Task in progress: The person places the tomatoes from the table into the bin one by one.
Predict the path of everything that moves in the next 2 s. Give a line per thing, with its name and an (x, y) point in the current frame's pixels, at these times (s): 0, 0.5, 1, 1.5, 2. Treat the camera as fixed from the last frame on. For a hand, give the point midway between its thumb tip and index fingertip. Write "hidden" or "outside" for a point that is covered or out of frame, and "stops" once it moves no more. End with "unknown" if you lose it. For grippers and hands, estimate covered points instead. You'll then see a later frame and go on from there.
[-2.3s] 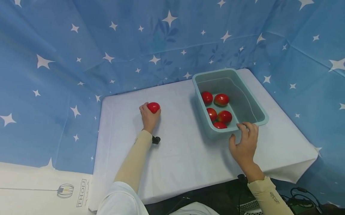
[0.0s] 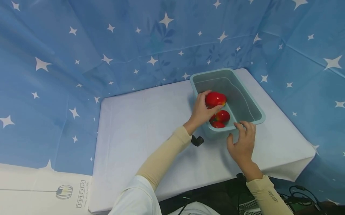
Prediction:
red tomato: (215, 100) (221, 100) (222, 101) (231, 122) (231, 122)

